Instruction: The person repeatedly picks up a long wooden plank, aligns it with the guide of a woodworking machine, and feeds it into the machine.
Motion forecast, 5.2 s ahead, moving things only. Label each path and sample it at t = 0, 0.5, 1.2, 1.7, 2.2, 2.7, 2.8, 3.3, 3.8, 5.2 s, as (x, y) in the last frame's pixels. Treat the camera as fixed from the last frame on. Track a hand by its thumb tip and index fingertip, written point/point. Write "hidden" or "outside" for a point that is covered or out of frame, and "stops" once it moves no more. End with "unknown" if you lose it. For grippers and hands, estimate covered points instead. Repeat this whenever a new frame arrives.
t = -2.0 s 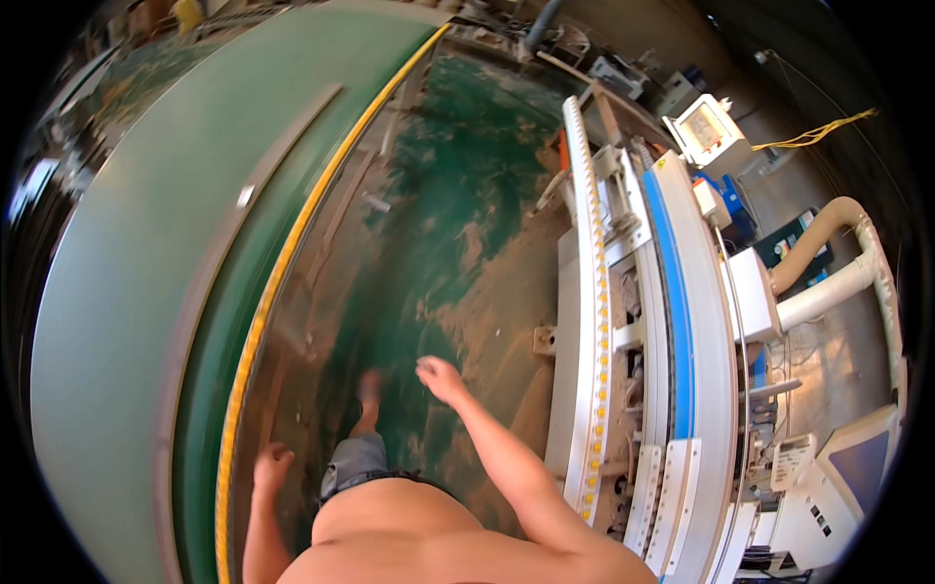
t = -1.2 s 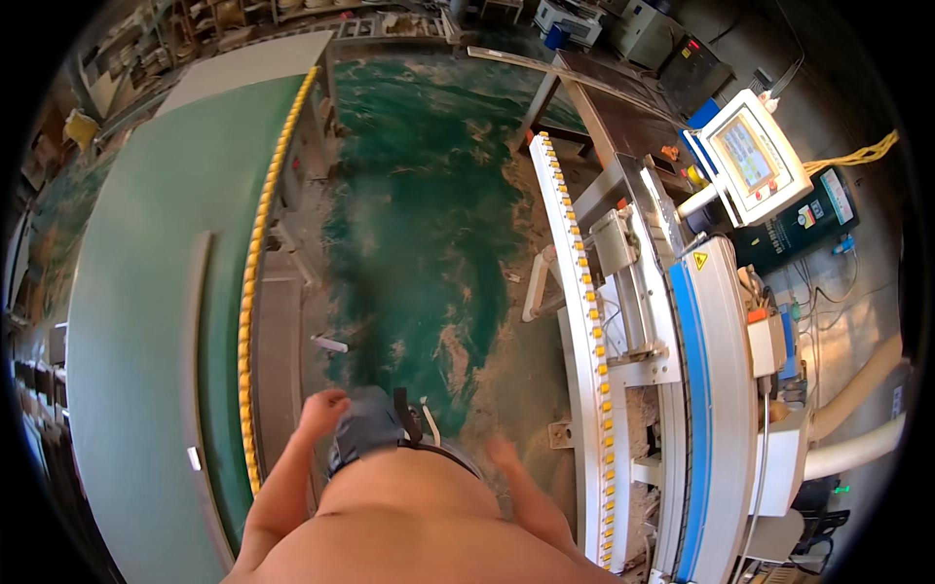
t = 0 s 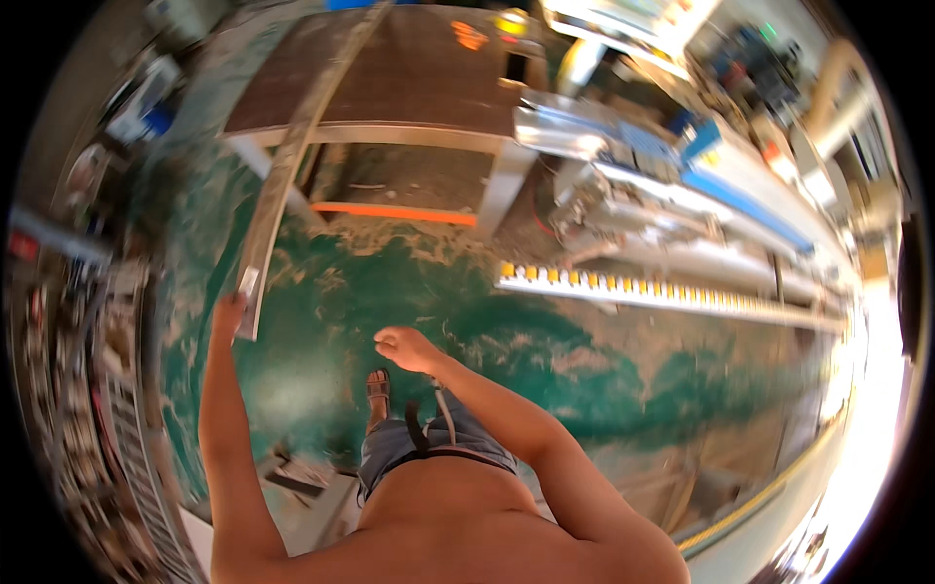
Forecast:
wide brown wooden plank with drilled holes and white label: (297, 143) (436, 266) (523, 466) (571, 414) (567, 339) (586, 408) (586, 408) (586, 408) (586, 408) (593, 328)
long narrow brown wooden plank with white label: (639, 556) (639, 556) (639, 556) (639, 556) (639, 556) (639, 556) (639, 556) (358, 562) outside hidden
left hand: (230, 307)/(225, 308) (453, 429)/(470, 417) (487, 334)/(493, 340) (578, 393)/(574, 399) (562, 261)/(552, 272) (572, 201)/(567, 196) (579, 238)/(578, 231) (551, 360)/(554, 356) (574, 486)/(576, 478) (554, 149)/(542, 161)
right hand: (371, 352)/(371, 341) (457, 375)/(505, 350) outside/(572, 578) outside outside (533, 545)/(544, 549) (503, 565)/(510, 571) outside outside (609, 382)/(626, 374)

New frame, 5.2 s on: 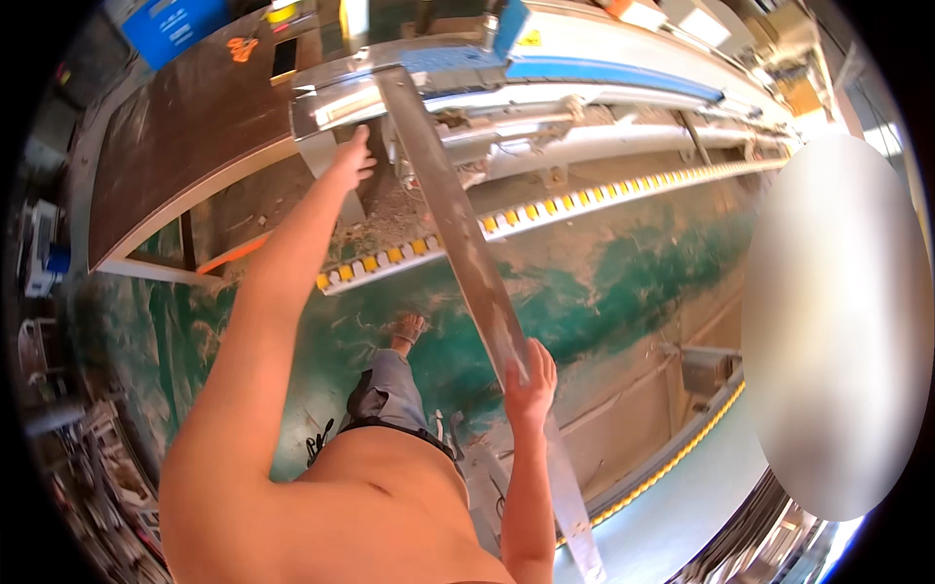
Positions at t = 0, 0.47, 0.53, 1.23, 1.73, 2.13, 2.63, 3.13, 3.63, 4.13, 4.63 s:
wide brown wooden plank with drilled holes and white label: (489, 304) (476, 255) (472, 253) (469, 220) (475, 214) (476, 208) (489, 206) (538, 199) (570, 200) (644, 257) (679, 314)
left hand: (367, 129)/(367, 144) (412, 122)/(414, 136) (409, 120)/(414, 135) (417, 119)/(416, 131) (426, 116)/(429, 127) (429, 118)/(431, 129) (441, 117)/(444, 128) (486, 111)/(487, 124) (522, 98)/(518, 109) (540, 91)/(537, 100) (683, 301)/(706, 290)
right hand: (519, 367)/(537, 350) (500, 223)/(507, 214) (488, 196)/(494, 189) (444, 106)/(442, 124) (450, 105)/(451, 126) (453, 98)/(449, 123) (464, 105)/(461, 129) (511, 95)/(503, 118) (543, 88)/(538, 105) (709, 308)/(701, 308) (658, 433)/(667, 444)

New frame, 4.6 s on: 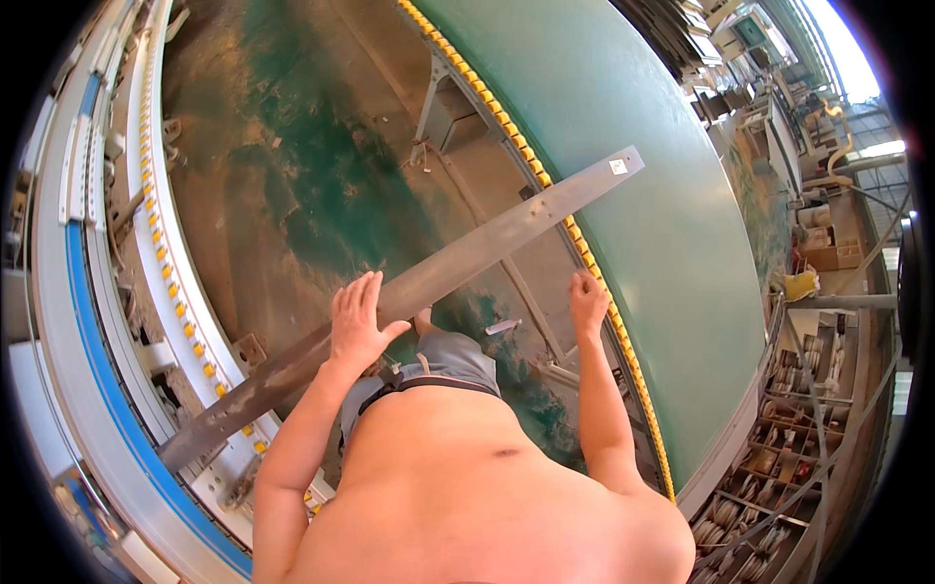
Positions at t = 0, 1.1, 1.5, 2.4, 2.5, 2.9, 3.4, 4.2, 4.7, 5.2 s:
wide brown wooden plank with drilled holes and white label: (416, 288) (383, 186) (360, 161) (327, 97) (322, 93) (314, 73) (285, 59) (302, 11) (291, 4) outside
left hand: (407, 327)/(379, 273) (339, 228)/(323, 167) (327, 196)/(315, 137) (275, 133)/(270, 89) (269, 128)/(265, 87) (259, 103)/(256, 76) (262, 73)/(259, 50) (249, 37)/(250, 16) (230, 30)/(234, 12) (229, 17)/outside
right hand: (572, 285)/(587, 264) (498, 190)/(518, 163) (485, 164)/(505, 133) (431, 103)/(437, 74) (421, 96)/(428, 66) (407, 73)/(417, 45) (413, 49)/(425, 24) (415, 46)/(429, 24) (393, 39)/(409, 19) (374, 13)/outside

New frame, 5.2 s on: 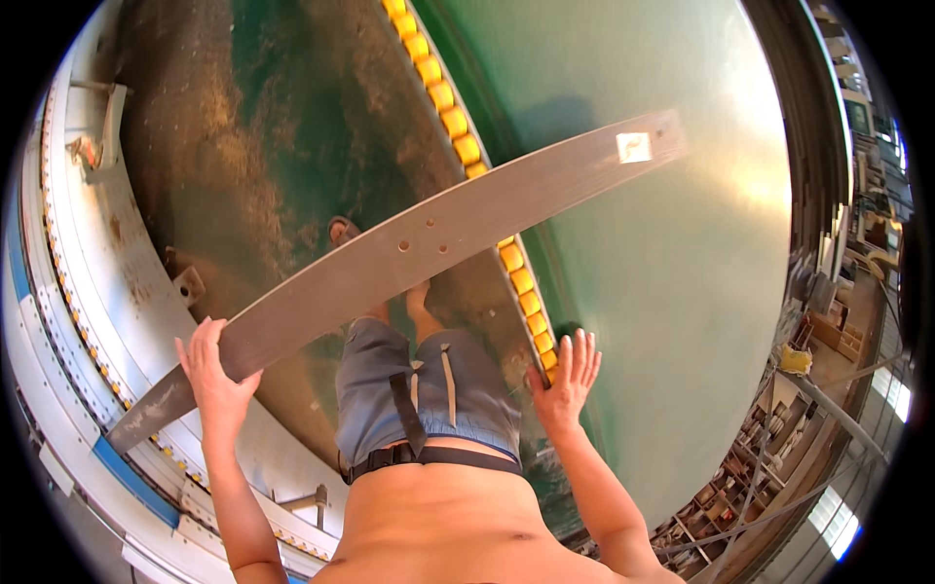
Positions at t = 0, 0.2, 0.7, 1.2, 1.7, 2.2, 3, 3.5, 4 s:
wide brown wooden plank with drilled holes and white label: (365, 273) (355, 242) (292, 169) (216, 183) (207, 114) (229, 29) outside outside outside
left hand: (252, 369)/(223, 322) (263, 328)/(233, 282) (246, 226)/(223, 187) (226, 195)/(208, 146) (208, 132)/(196, 89) (188, 75)/(178, 45) (158, 43)/(159, 8) (155, 100)/(152, 91) (213, 121)/(209, 112)
right hand: (535, 367)/(570, 338) (521, 312)/(556, 279) (497, 187)/(529, 159) (467, 140)/(496, 112) (440, 63)/(468, 37) (419, 22)/outside outside outside (650, 87)/(677, 86)

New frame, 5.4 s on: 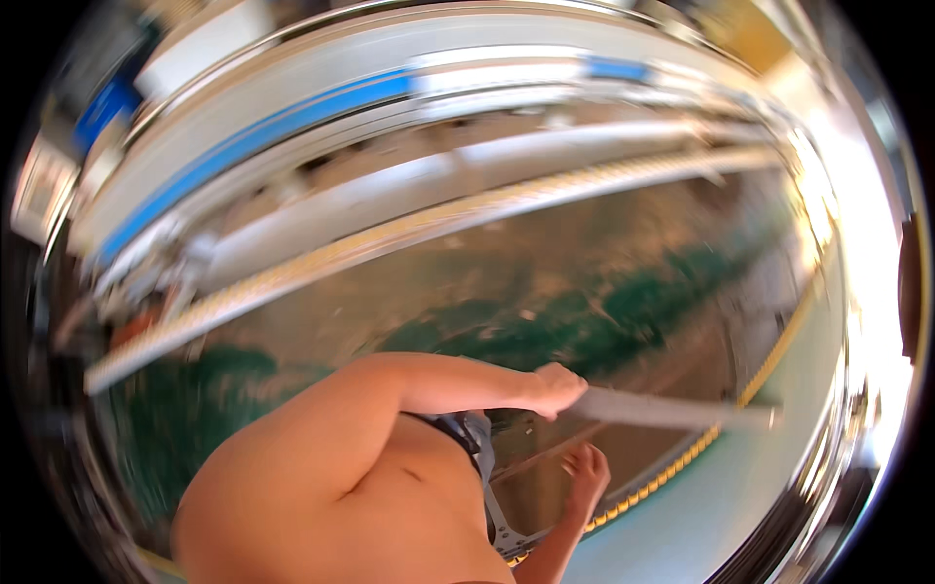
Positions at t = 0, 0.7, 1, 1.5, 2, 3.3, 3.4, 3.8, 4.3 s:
narrow dark brown wooden plank with white label: (643, 409) (304, 435) (214, 450) (146, 428) (119, 405) (117, 361) (118, 363) (108, 360) (107, 349)
left hand: (549, 419)/(572, 393) (257, 396)/(268, 390) (191, 399)/(195, 381) (118, 318)/(131, 320) (118, 302)/(124, 306) (113, 286)/(123, 293) (114, 287)/(123, 294) (109, 294)/(118, 301) (112, 293)/(119, 301)
right hand: (589, 451)/(585, 445) (415, 493)/(427, 463) (303, 505)/(308, 483) (195, 468)/(200, 454) (153, 445)/(160, 434) (116, 280)/(131, 292) (116, 280)/(131, 291) (114, 284)/(123, 301) (114, 284)/(123, 300)

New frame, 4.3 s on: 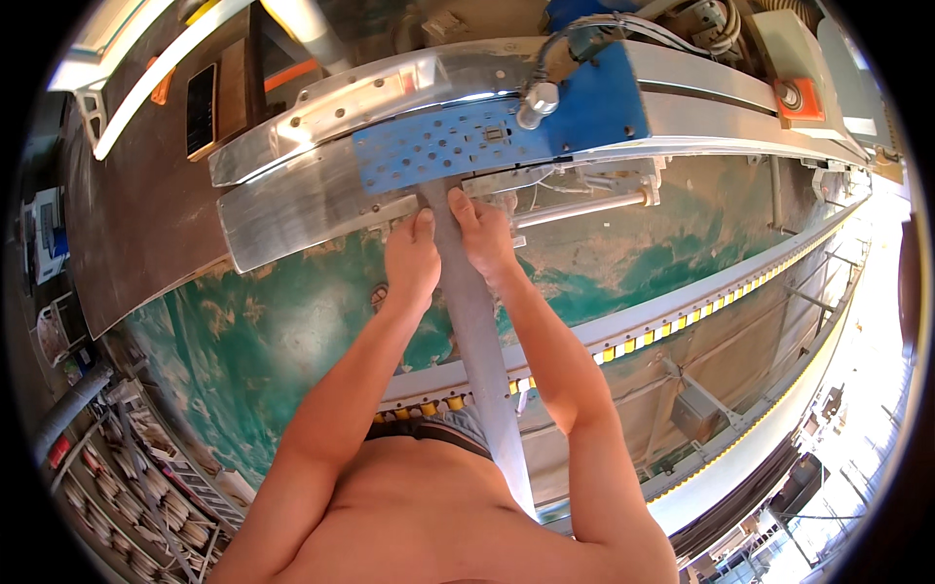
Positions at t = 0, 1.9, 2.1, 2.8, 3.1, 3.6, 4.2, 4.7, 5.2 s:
narrow dark brown wooden plank with white label: (479, 347) (654, 389) (654, 389) (678, 394) (692, 384) (701, 383) (724, 372) (738, 349) (755, 338)
left hand: (429, 210)/(437, 225) (701, 249)/(692, 243) (696, 383)/(717, 368) (699, 389)/(714, 386) (711, 379)/(728, 377) (726, 368)/(739, 367) (751, 342)/(762, 340) (765, 336)/(774, 333) (775, 330)/(783, 328)
right hand: (457, 194)/(457, 223) (652, 467)/(644, 463) (635, 476)/(627, 471) (657, 460)/(664, 469) (675, 451)/(679, 458) (693, 480)/(688, 481) (713, 462)/(707, 462) (700, 467)/(695, 463) (724, 435)/(720, 435)

